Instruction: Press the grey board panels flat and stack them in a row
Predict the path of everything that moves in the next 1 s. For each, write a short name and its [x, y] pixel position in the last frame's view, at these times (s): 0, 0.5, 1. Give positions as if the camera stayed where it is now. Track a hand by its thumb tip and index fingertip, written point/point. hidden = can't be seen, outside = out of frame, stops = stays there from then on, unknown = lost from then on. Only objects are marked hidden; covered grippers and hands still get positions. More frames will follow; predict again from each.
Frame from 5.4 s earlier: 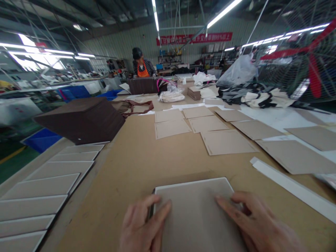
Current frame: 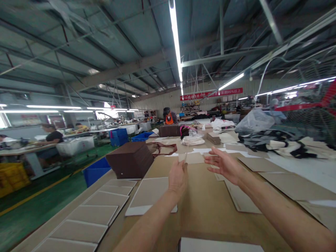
grey board panel: [185, 161] [207, 194] [249, 210]
left hand: [186, 166]/[187, 164] [201, 201]/[198, 192] outside/[213, 234]
right hand: [210, 150]/[207, 157] [249, 195]/[241, 185] [296, 207]/[287, 202]

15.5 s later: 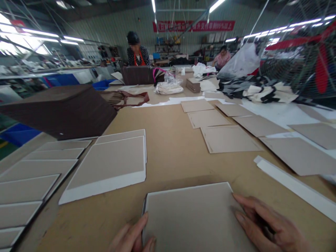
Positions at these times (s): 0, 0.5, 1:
grey board panel: [194, 220] [193, 223] [195, 228]
right hand: [238, 213]/[232, 200] [242, 219]/[232, 202] [226, 241]/[203, 229]

